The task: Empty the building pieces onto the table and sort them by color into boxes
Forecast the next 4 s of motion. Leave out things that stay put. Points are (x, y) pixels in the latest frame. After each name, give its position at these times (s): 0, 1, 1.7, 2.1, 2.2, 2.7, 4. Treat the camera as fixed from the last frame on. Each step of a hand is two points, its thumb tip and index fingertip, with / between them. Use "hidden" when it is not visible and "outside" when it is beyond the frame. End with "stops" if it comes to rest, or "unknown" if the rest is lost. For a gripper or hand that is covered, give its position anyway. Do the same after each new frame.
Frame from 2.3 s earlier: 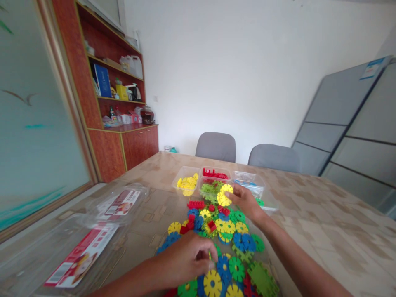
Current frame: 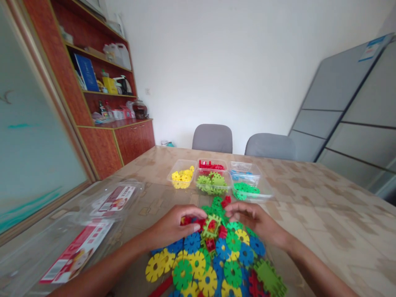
pile of mixed-color building pieces: (213, 252) (214, 253) (213, 252) (214, 254) (214, 255) (212, 258) (211, 262)
olive-green toothed square frame: (212, 226) (211, 241) (208, 238) (210, 247) (210, 246) (205, 245) (206, 268)
right hand: (234, 215)/(227, 213) (228, 218)/(222, 213) (217, 209)/(212, 215) (233, 218)/(228, 223) (231, 221)/(223, 221) (223, 228)/(209, 222) (221, 234)/(220, 225)

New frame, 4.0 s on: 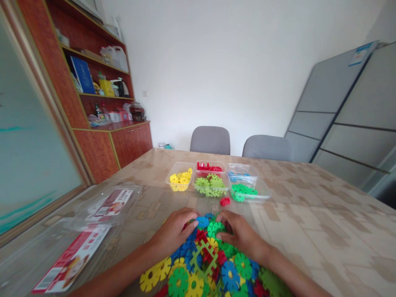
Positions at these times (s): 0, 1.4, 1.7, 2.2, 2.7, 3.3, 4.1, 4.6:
bunch of green snowflake discs: (215, 229) (212, 222) (211, 225) (214, 222) (210, 233) (207, 227) stops
left hand: (199, 221)/(200, 226) (203, 229)/(206, 221) (206, 234)/(209, 225) (202, 227)/(200, 229) (206, 239)/(208, 229) (201, 229)/(202, 225) (202, 232)/(203, 228) (202, 233)/(203, 229)
right hand: (220, 236)/(218, 227) (216, 223)/(219, 225) (213, 226)/(220, 232) (216, 222)/(223, 228) (210, 233)/(221, 242) (236, 259)/(216, 240) (219, 246)/(215, 231) (221, 240)/(220, 231)

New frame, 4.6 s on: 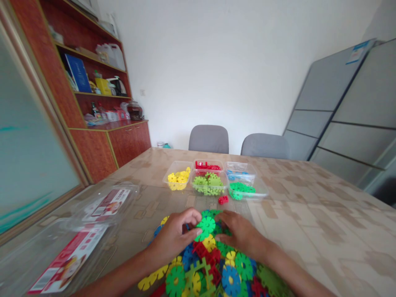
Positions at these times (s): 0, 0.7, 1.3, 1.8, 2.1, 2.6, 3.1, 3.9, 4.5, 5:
bunch of green snowflake discs: (205, 227) (206, 228) (206, 228) (207, 229) (207, 230) (211, 228) (211, 230) (257, 178) (251, 180) (246, 190)
left hand: (200, 231)/(200, 227) (200, 232)/(200, 228) (200, 232)/(200, 228) (200, 232)/(201, 229) (201, 233)/(200, 229) (206, 232)/(202, 230) (205, 227)/(205, 230) (203, 233)/(206, 236) (202, 233)/(205, 236) (198, 223)/(200, 225)
right hand: (218, 238)/(217, 229) (229, 248)/(223, 236) (220, 230)/(229, 230) (223, 216)/(225, 218) (222, 213)/(225, 216) (216, 216)/(219, 221) (213, 221)/(213, 221) (258, 173)/(260, 175) (252, 172)/(254, 175) (251, 212)/(247, 211)

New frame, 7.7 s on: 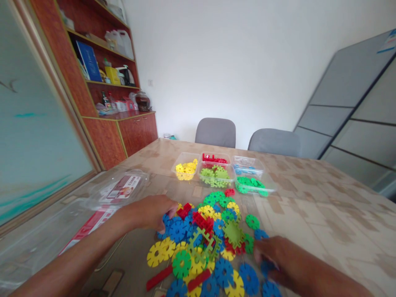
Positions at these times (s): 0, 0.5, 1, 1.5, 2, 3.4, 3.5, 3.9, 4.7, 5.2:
bunch of blue snowflake discs: (171, 222) (175, 229) (176, 244) (177, 249) (177, 252) (217, 246) (218, 250) (218, 249) (220, 250) (247, 165)
left hand: (161, 230)/(168, 221) (169, 233)/(177, 222) (171, 256)/(179, 237) (175, 260)/(172, 242) (175, 262)/(179, 245) (209, 255)/(204, 243) (211, 255)/(205, 242) (216, 265)/(210, 243) (212, 243)/(213, 234) (210, 230)/(213, 228)
right hand: (279, 283)/(261, 275) outside/(252, 274) (281, 281)/(267, 276) (270, 243)/(263, 236) (266, 249)/(263, 246) (231, 246)/(232, 252) (228, 249)/(226, 254) (221, 262)/(220, 261) (225, 248)/(224, 250) (248, 160)/(246, 163)

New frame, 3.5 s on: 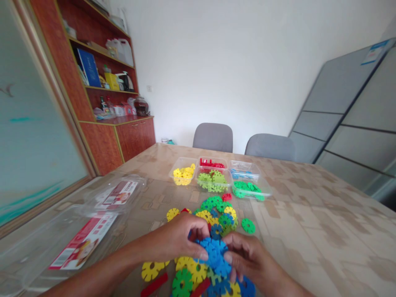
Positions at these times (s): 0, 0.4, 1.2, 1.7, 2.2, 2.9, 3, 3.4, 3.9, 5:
bunch of blue snowflake discs: (215, 255) (215, 254) (218, 256) (244, 169) stops
olive-green toothed square plate: (231, 238) (231, 238) (231, 238) (231, 238) (231, 238) (231, 230) (231, 233) (220, 263) (229, 229) (232, 232)
olive-green toothed square frame: (201, 251) (201, 251) (201, 251) (201, 251) (201, 251) (201, 251) (201, 251) (201, 251) (201, 251) (209, 253)
left hand: (207, 261)/(202, 248) (212, 271)/(207, 248) (209, 249)/(210, 240) (206, 236)/(210, 233) (194, 210)/(196, 212) (194, 229)/(197, 226) (195, 229)/(198, 227) (204, 241)/(210, 233) (198, 239)/(211, 233) (208, 274)/(214, 246)
right hand: (224, 254)/(223, 259) (217, 268)/(217, 267) (221, 253)/(221, 256) (244, 165)/(242, 168) (246, 188)/(244, 190) (232, 238)/(223, 226) (229, 242)/(220, 233) (221, 270)/(214, 263) (232, 225)/(229, 219) (230, 246)/(225, 220)

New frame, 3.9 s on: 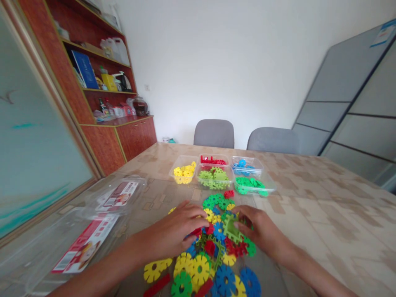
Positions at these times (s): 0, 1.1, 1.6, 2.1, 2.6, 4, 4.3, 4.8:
olive-green toothed square plate: (232, 228) (235, 230) (235, 230) (229, 230) (216, 250) (233, 219) (237, 190) (208, 173)
olive-green toothed square frame: (212, 254) (212, 253) (213, 252) (216, 250) (215, 250) (232, 219) (236, 190) (208, 174)
left hand: (200, 239)/(214, 233) (211, 274)/(217, 245) (210, 274)/(216, 241) (217, 279)/(218, 237) (202, 245)/(212, 233) (193, 214)/(202, 206) (192, 211)/(199, 205) (189, 207)/(195, 200)
right hand: (236, 223)/(232, 217) (234, 245)/(227, 218) (235, 245)/(227, 220) (232, 248)/(223, 217) (220, 273)/(212, 238) (234, 216)/(236, 214) (237, 187)/(240, 187) (211, 173)/(210, 168)

